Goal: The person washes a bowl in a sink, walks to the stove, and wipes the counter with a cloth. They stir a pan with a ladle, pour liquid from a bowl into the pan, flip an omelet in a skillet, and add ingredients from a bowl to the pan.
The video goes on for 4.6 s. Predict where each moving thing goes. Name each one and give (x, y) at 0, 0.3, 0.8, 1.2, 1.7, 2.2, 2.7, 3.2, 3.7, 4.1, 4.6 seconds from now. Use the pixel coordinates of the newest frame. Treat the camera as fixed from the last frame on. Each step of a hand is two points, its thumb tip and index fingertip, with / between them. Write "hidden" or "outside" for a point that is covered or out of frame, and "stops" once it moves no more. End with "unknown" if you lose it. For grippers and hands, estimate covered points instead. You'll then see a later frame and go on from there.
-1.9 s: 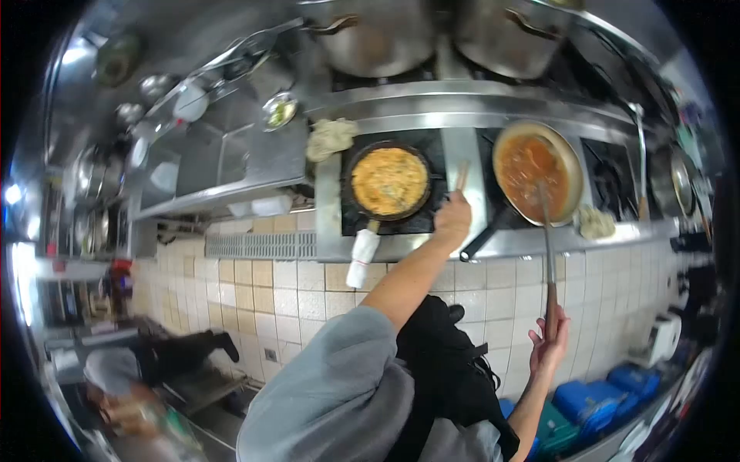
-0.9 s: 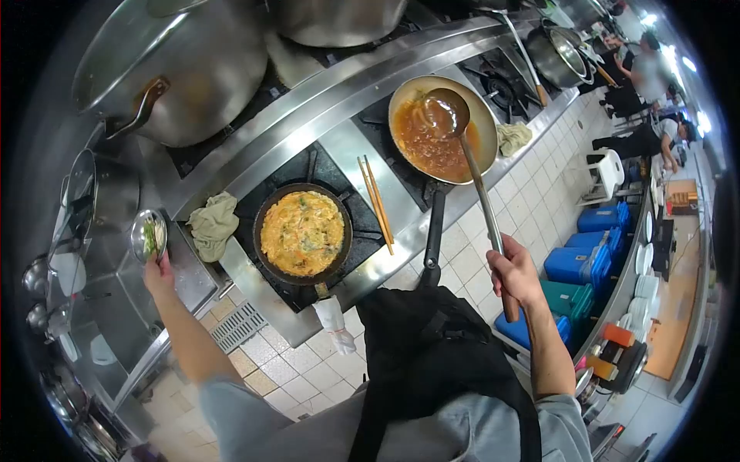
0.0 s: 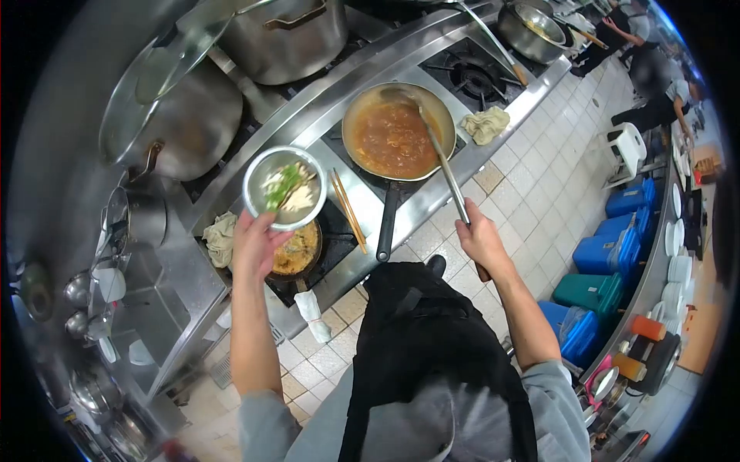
small steel bowl: (284, 188) (308, 153) (351, 116) (391, 110) (371, 105) (346, 88) (312, 15) (585, 345) (539, 448) outside outside
ladle with dark brown handle: (447, 173) (444, 174) (443, 186) (445, 185) (435, 188) stops
left hand: (269, 214)/(266, 198) (292, 175)/(289, 159) (332, 144)/(327, 113) (371, 123)/(373, 88) (353, 123)/(349, 100) (336, 119)/(337, 84) (303, 60)/(280, 21) (550, 331)/(562, 303) (531, 425)/(544, 412) (530, 378)/(530, 372) (476, 375)/(471, 372)
right hand: (459, 224)/(466, 201) (466, 232)/(470, 205) (460, 242)/(462, 224) (459, 231)/(455, 224) (423, 143)/(423, 125) (357, 125)/(361, 122) (423, 147)/(420, 138) (560, 366)/(555, 345) (520, 440)/(523, 433) outside outside

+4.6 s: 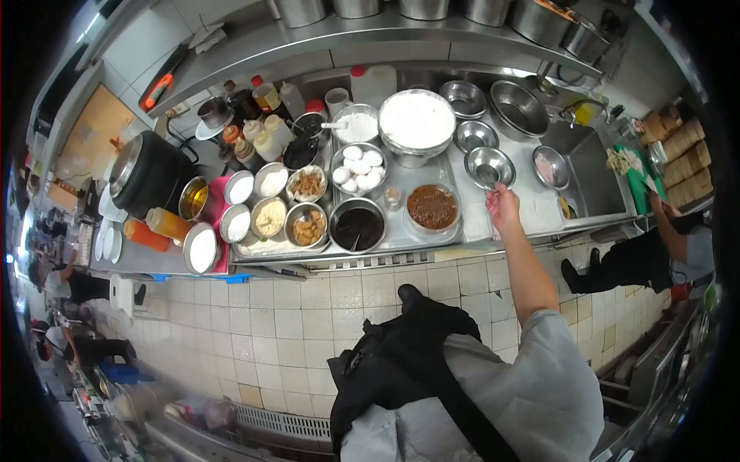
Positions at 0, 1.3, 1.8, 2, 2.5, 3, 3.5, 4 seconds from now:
left hand: (329, 407)/(332, 411) outside/(388, 459) outside (351, 437)/(364, 434) (349, 461)/(357, 456) (314, 445)/(319, 441) (286, 456)/(291, 452) outside/(284, 461)
right hand: (498, 183)/(498, 188) (244, 388)/(240, 381) (195, 404)/(194, 401) (189, 454)/(184, 455) outside outside outside outside

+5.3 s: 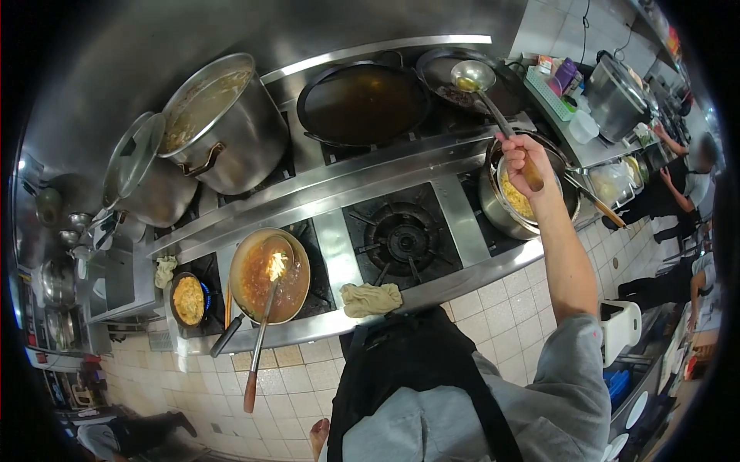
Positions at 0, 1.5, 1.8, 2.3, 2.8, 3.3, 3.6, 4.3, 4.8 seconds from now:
ladle with light wooden handle: (498, 119) (227, 292) (195, 321) (185, 322) (277, 294) (457, 219) (465, 184) (454, 179) (459, 182)
beige cloth: (371, 299) (371, 299) (371, 299) (371, 299) (371, 299) (371, 299) (371, 299) (367, 275) (368, 195)
left hand: (326, 420)/(325, 422) (323, 449)/(326, 451) (314, 458)/(321, 459) (303, 454)/(309, 455) (305, 445)/(309, 446) (318, 436)/(319, 436) (311, 396)/(312, 390) (355, 277)/(358, 262) (373, 191)/(368, 180)
right hand: (512, 136)/(504, 136) (246, 325)/(236, 317) (204, 347)/(205, 338) (206, 355)/(202, 337) (322, 346)/(305, 327) (460, 270)/(453, 252) (465, 235)/(473, 212) (470, 234)/(473, 213) (467, 244)/(472, 224)

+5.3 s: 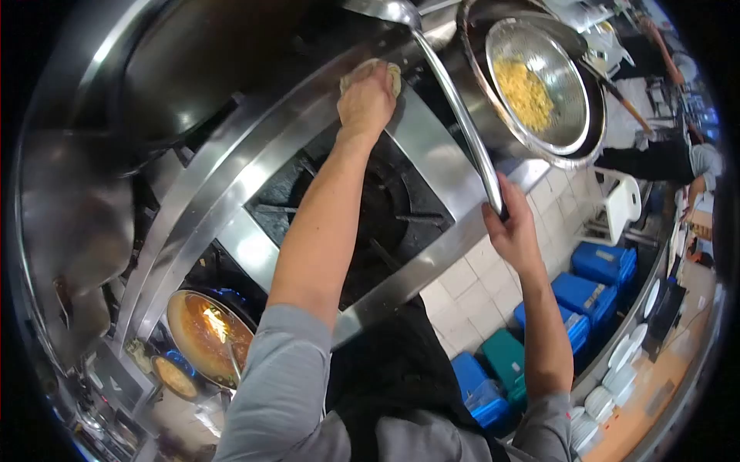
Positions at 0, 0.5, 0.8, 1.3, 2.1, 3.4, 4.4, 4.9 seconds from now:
ladle with dark brown handle: (232, 358) (232, 358) (232, 358) (232, 358) (232, 358) (288, 376) (309, 393) (305, 364)
ladle with light wooden handle: (456, 110) (436, 114) (419, 102) (422, 104) stops
beige cloth: (372, 79) (429, 196) (442, 204) (364, 307) (260, 276) (286, 371) stops
left hand: (388, 77)/(384, 67) (453, 215)/(461, 199) (472, 231)/(472, 221) (381, 329)/(388, 314) (277, 276)/(258, 261) outside (251, 425)/(244, 424) (253, 429)/(245, 425)
right hand: (489, 208)/(494, 174) (475, 192)/(475, 161) (456, 171)/(455, 149) (449, 163)/(451, 144) (502, 246)/(505, 223) (282, 448)/(276, 432) outside/(335, 451) (331, 448)/(320, 434)

